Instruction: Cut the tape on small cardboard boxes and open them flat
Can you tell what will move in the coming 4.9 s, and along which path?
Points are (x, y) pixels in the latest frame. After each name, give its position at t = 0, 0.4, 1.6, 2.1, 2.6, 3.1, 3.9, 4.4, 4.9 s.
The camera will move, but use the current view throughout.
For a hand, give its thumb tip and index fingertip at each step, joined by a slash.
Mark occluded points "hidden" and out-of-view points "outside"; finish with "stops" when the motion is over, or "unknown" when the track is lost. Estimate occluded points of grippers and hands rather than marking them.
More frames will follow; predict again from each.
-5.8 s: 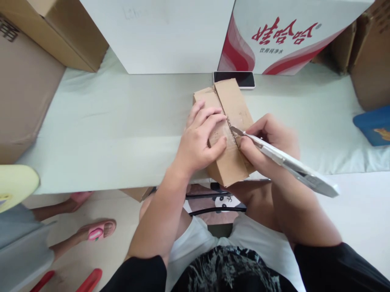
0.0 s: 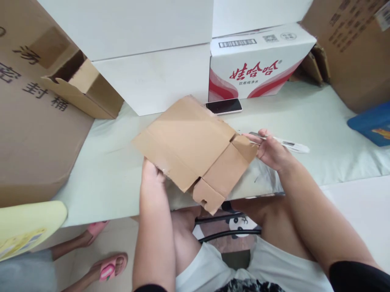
white utility knife: (283, 144) (282, 145) (354, 71) (181, 121) (68, 103) (116, 123) (272, 190) (273, 213) hidden
small brown cardboard box: (194, 150) (197, 136) hidden hidden hidden hidden hidden hidden hidden
small brown cardboard box: (85, 89) (85, 89) (85, 89) (85, 89) (79, 78) (115, 105) (190, 161) (191, 163) (213, 151)
left hand: (161, 143)/(164, 144) (140, 135)/(156, 129) (162, 139)/(162, 139) (145, 146)/(146, 152) (127, 151)/(134, 158) (91, 172)/(100, 177) unknown
right hand: (263, 134)/(261, 136) (252, 136)/(261, 135) (322, 65)/(311, 73) (163, 115)/(168, 112) (67, 87)/(70, 94) unknown

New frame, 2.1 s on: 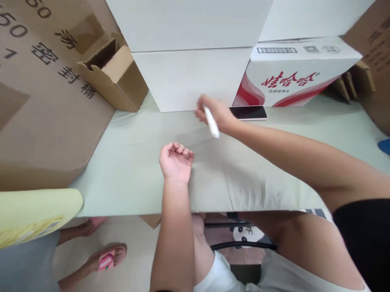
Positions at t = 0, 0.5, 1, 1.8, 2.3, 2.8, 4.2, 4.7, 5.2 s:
white utility knife: (211, 122) (101, 90) (153, 117) (332, 209) (335, 234) hidden (291, 162) (344, 180) (305, 198)
small brown cardboard box: (116, 77) (115, 67) (149, 97) (226, 164) (227, 167) (252, 157) (226, 142) (257, 141) (248, 161)
left hand: (174, 143)/(174, 149) (154, 146)/(160, 154) (120, 163)/(128, 169) unknown
right hand: (193, 114)/(199, 111) (103, 74)/(104, 82) unknown

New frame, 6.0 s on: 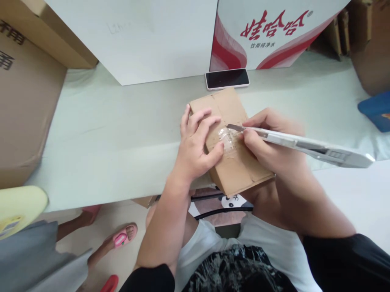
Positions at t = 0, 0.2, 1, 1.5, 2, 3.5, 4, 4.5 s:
white utility knife: (302, 144) (296, 142) (281, 128) (277, 131) (254, 136) (297, 125) (284, 126) (256, 128)
small brown cardboard box: (230, 142) (231, 141) (190, 130) (200, 130) (189, 114) (202, 124) (204, 136) (192, 133)
left hand: (223, 144)/(219, 121) (223, 144)/(219, 121) (162, 119)/(164, 119) (169, 119)/(152, 125) (154, 112)/(155, 118) unknown
right hand: (244, 132)/(241, 132) (240, 132)/(237, 132) (260, 107)/(257, 116) (248, 131)/(258, 120) (231, 146)/(248, 125) (263, 114)/(274, 111) (259, 113)/(276, 114) (244, 123)/(253, 117)

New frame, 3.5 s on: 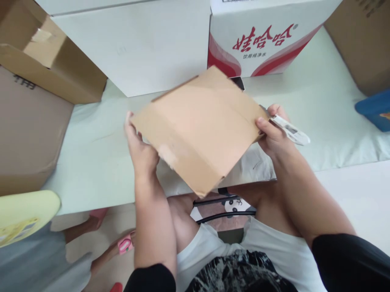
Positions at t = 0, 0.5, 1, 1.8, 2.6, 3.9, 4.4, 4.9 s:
white utility knife: (288, 129) (276, 129) (253, 132) (244, 126) stops
small brown cardboard box: (200, 130) (201, 141) (191, 138) hidden hidden hidden hidden hidden
small brown cardboard box: (56, 61) (56, 61) (56, 61) (56, 61) (56, 61) (186, 131) (187, 140) (184, 136)
right hand: (255, 120)/(268, 116) (252, 119)/(269, 118) (241, 128)/(249, 121) unknown

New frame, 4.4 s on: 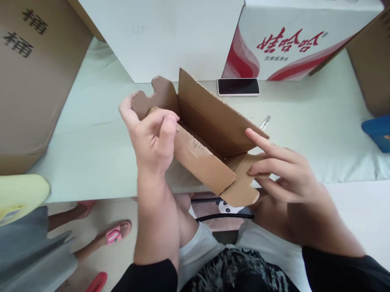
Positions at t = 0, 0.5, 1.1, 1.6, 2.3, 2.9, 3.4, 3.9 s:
white utility knife: (264, 123) (264, 123) (264, 123) (261, 129) (258, 133) (366, 134) (317, 155) (321, 157)
small brown cardboard box: (201, 138) (199, 133) (184, 127) (231, 124) (216, 143) (228, 142) (233, 142) (233, 143)
left hand: (169, 119)/(173, 124) (169, 141)/(152, 117) (148, 117)/(152, 111) (200, 128)/(207, 138) (213, 140)/(214, 127) (222, 141)/(224, 125) (236, 146)/(227, 119) (236, 147)/(227, 122)
right hand: (260, 169)/(253, 177) (235, 156)/(271, 123) (237, 145)/(225, 131) (260, 156)/(251, 120) (258, 127)/(264, 118) (363, 117)/(346, 125) (259, 136)/(252, 136) (258, 135)/(256, 143)

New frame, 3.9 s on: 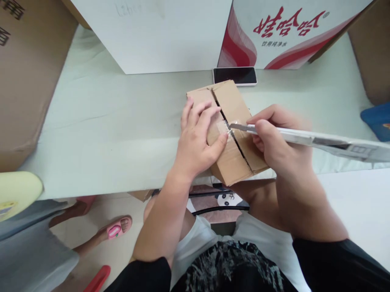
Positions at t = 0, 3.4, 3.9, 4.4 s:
small brown cardboard box: (229, 134) (207, 118) (210, 121) (200, 114)
right hand: (252, 123)/(250, 132) (277, 118)/(262, 110) (265, 113)/(262, 111) (254, 128)/(267, 103)

